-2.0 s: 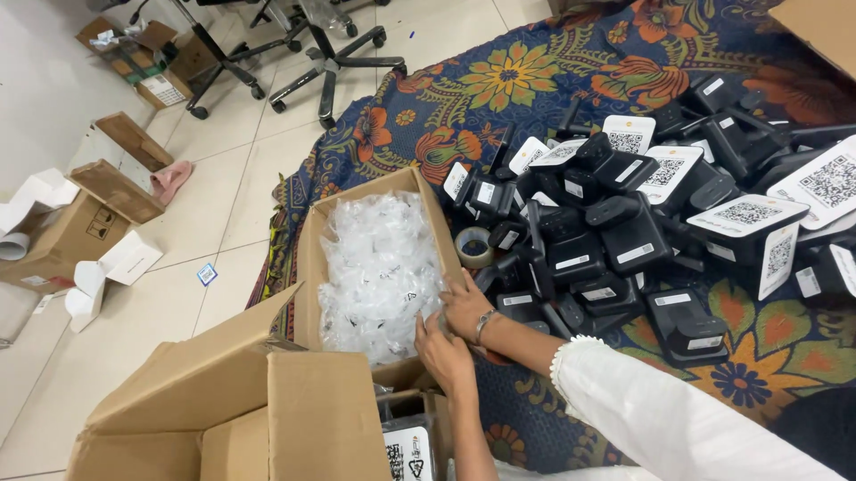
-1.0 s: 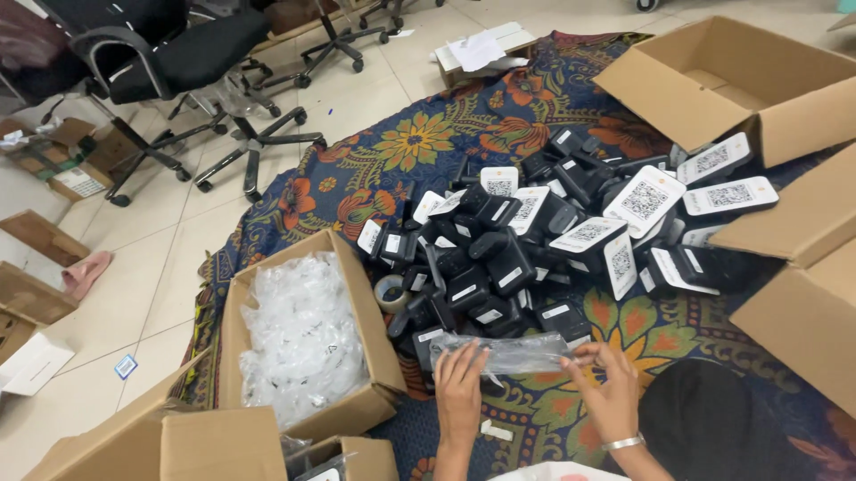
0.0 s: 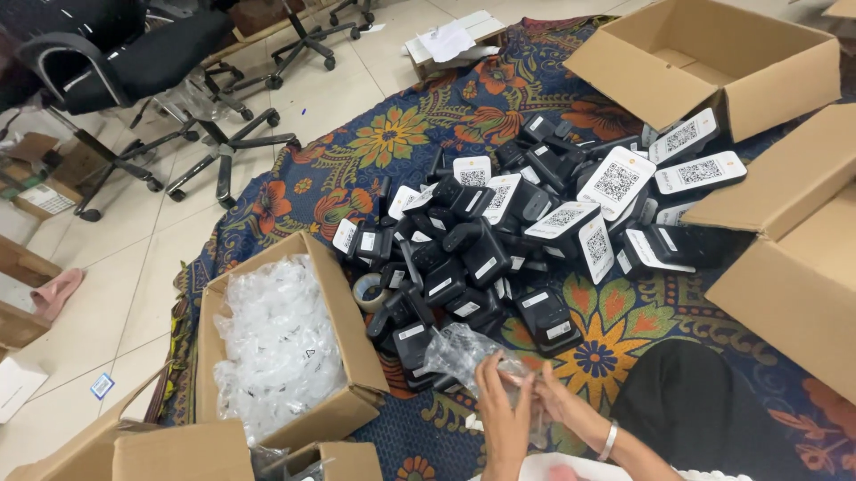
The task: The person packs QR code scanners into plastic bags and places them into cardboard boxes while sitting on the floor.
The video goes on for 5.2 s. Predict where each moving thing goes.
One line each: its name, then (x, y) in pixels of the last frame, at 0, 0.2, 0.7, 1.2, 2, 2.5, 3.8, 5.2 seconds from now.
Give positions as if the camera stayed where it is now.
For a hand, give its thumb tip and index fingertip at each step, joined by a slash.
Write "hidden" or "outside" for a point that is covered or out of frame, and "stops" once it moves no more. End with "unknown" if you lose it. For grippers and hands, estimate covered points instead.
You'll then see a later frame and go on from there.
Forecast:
black QR scanner with white face: (547, 321) (547, 321) (522, 372) (508, 395) (597, 308) (558, 326) (551, 387) (553, 391)
clear plastic bag: (475, 363) (483, 361) (475, 362) (469, 357) (521, 333) (497, 298) (550, 375) (553, 380)
left hand: (534, 374)/(499, 350) (503, 370)/(492, 356) (484, 365)/(478, 359) (478, 379)/(472, 363) (505, 278)/(499, 279) (564, 297)/(556, 288) (503, 343)/(500, 332) (522, 348)/(518, 344)
right hand: (553, 367)/(512, 383) (544, 351)/(528, 364) (538, 399)/(535, 345) (520, 444)/(530, 388) (628, 305)/(601, 298) (574, 319)/(568, 320) (530, 340)/(519, 339) (539, 348)/(528, 320)

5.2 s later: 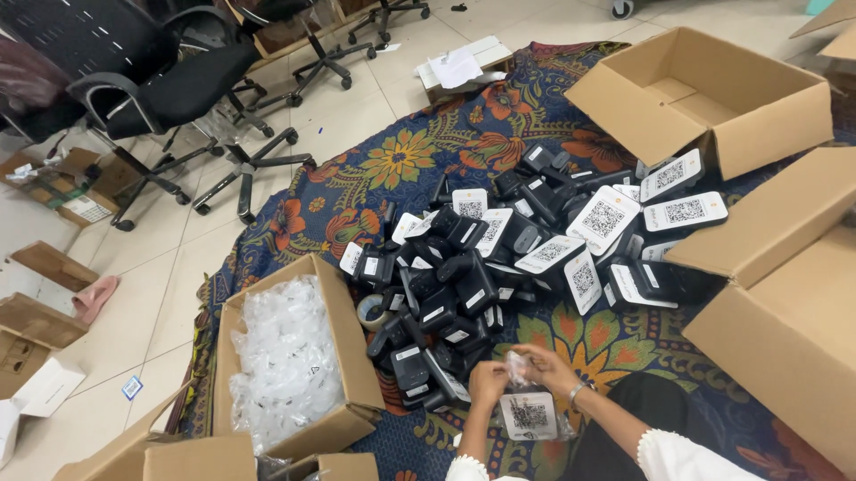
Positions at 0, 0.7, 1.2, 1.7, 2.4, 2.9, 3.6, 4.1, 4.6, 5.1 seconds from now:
black QR scanner with white face: (530, 414) (532, 407) (570, 300) (816, 263) (819, 288) outside outside outside hidden hidden
clear plastic bag: (531, 404) (532, 406) (572, 297) (815, 259) (820, 285) outside (854, 240) (854, 240) hidden hidden
left hand: (508, 370)/(505, 366) (524, 393)/(515, 380) (565, 325)/(557, 313) (811, 304)/(794, 290) (813, 309)/(796, 296) (837, 293)/(832, 284) (755, 262)/(754, 233) (496, 293)/(484, 274) (337, 395)/(325, 383) (333, 399)/(322, 386)
right hand: (519, 373)/(510, 346) (532, 365)/(529, 373) (584, 320)/(573, 317) (844, 284)/(839, 264) (811, 302)/outside (849, 303)/outside (747, 268)/(803, 242) (512, 317)/(511, 286) (364, 393)/(357, 375) (343, 382)/(341, 366)

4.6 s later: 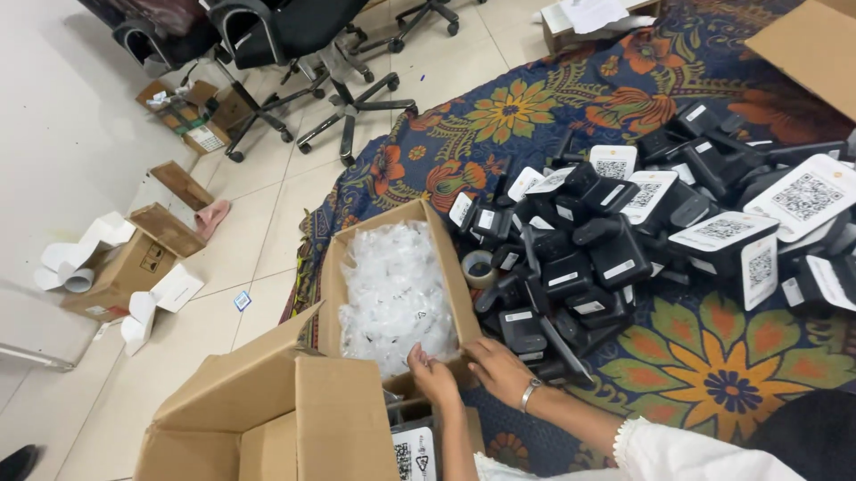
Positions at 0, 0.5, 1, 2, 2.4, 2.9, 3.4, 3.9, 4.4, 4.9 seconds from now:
clear plastic bag: hidden hidden (472, 339) (549, 420) (546, 426) (558, 425) (628, 409) (658, 436) (705, 411) (688, 414)
left hand: (431, 359)/(419, 343) (426, 363)/(416, 347) (433, 359)/(417, 344) (419, 375)/(417, 361) (431, 365)/(425, 364) (433, 355)/(424, 342) (605, 404)/(601, 399) (642, 407)/(636, 410) (708, 459)/(660, 403) (631, 410)/(630, 402)
right hand: (471, 366)/(465, 344) (439, 347)/(438, 330) (508, 373)/(503, 347) (580, 425)/(572, 389) (578, 422)/(568, 389) (598, 418)/(588, 385) (701, 400)/(695, 369) (660, 418)/(667, 397) (755, 388)/(725, 384) (726, 421)/(690, 391)

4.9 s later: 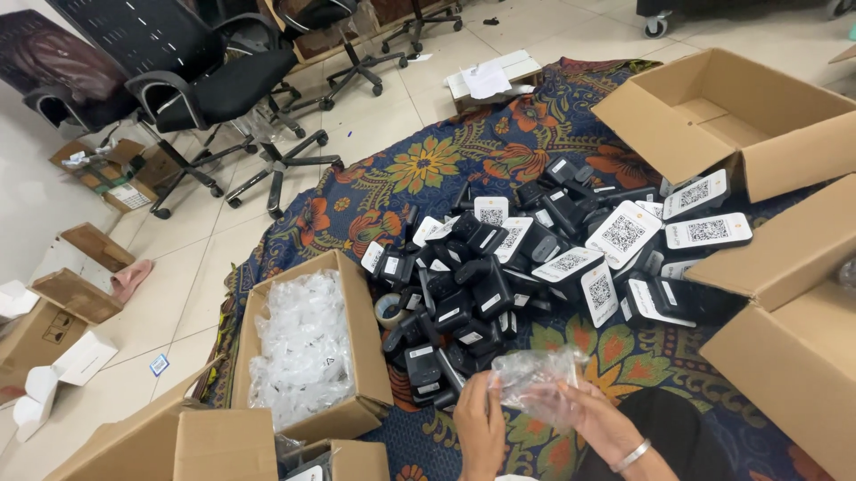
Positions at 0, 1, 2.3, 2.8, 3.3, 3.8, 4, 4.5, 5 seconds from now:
black QR scanner with white face: (456, 366) (456, 366) (456, 366) (456, 366) (461, 367) (509, 431) (550, 398) (548, 400) (541, 402)
clear plastic bag: (538, 382) (524, 397) (482, 389) (421, 404) (418, 394) (433, 406) (443, 408) (506, 408) (501, 383)
left hand: (492, 383)/(495, 378) (469, 367)/(482, 363) (534, 395)/(507, 375) (390, 411)/(395, 403) (392, 394)/(390, 380) (420, 412)/(423, 384) (429, 416)/(435, 379) (488, 389)/(505, 348) (541, 430)/(564, 378)
right hand: (565, 384)/(546, 367) (553, 394)/(550, 354) (523, 446)/(522, 361) (505, 401)/(493, 382) (473, 404)/(465, 398) (523, 441)/(537, 420) (567, 415)/(563, 409) (578, 396)/(563, 380) (568, 402)/(571, 390)

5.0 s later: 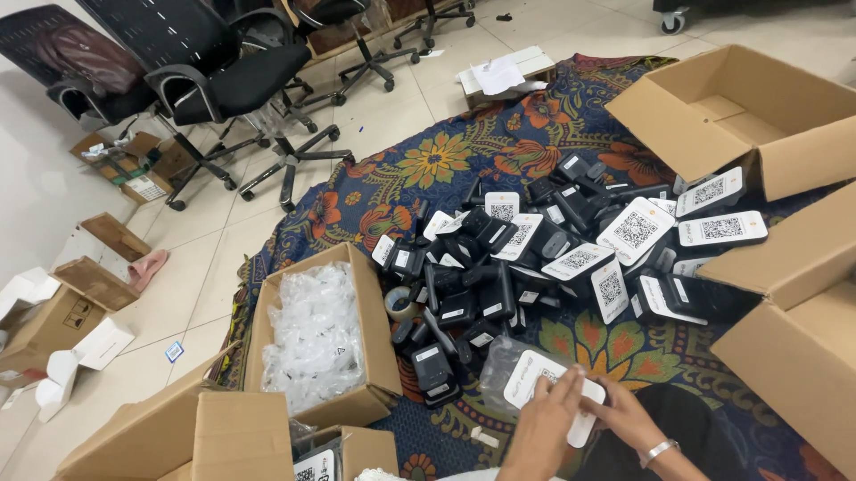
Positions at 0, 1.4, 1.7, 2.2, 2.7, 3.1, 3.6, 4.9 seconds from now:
black QR scanner with white face: (551, 397) (527, 428) (527, 428) (526, 432) (527, 430) (533, 422) (632, 295) outside
clear plastic bag: (511, 377) (527, 400) (527, 400) (526, 419) (526, 422) (533, 420) (630, 295) outside
left hand: (550, 424)/(575, 372) (476, 354)/(479, 338) (481, 375)/(462, 351) (511, 385)/(516, 380) (509, 390)/(502, 376) (530, 407)/(517, 386) (610, 326)/(591, 313) (820, 325)/(827, 335)
right hand: (578, 398)/(581, 386) (580, 369)/(574, 359) (574, 357)/(586, 330) (538, 399)/(530, 379) (524, 394)/(522, 389) (534, 375)/(531, 383) (636, 319)/(627, 311) outside

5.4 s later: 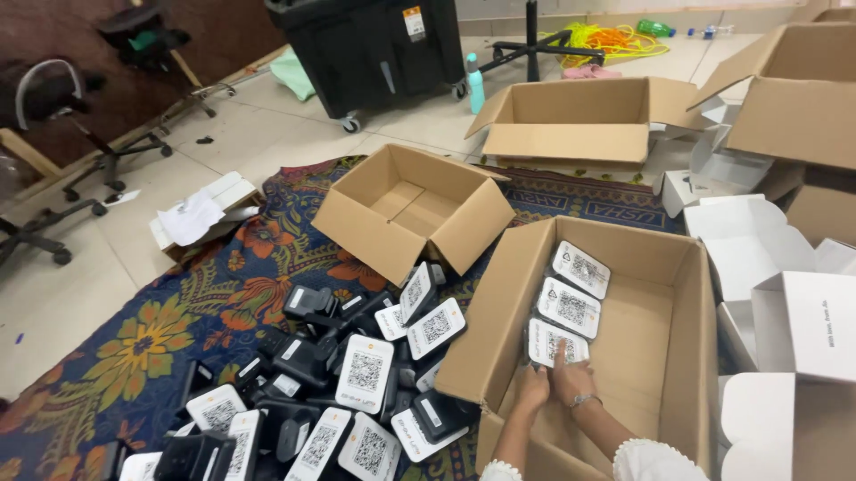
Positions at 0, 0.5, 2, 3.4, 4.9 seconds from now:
black QR scanner with white face: (558, 346) (542, 360) hidden hidden hidden
clear plastic bag: (556, 346) (540, 360) hidden hidden hidden
left hand: (544, 365)/(543, 365) (403, 414)/(405, 401) outside outside outside
right hand: (558, 369)/(567, 338) (430, 407)/(434, 361) outside outside outside

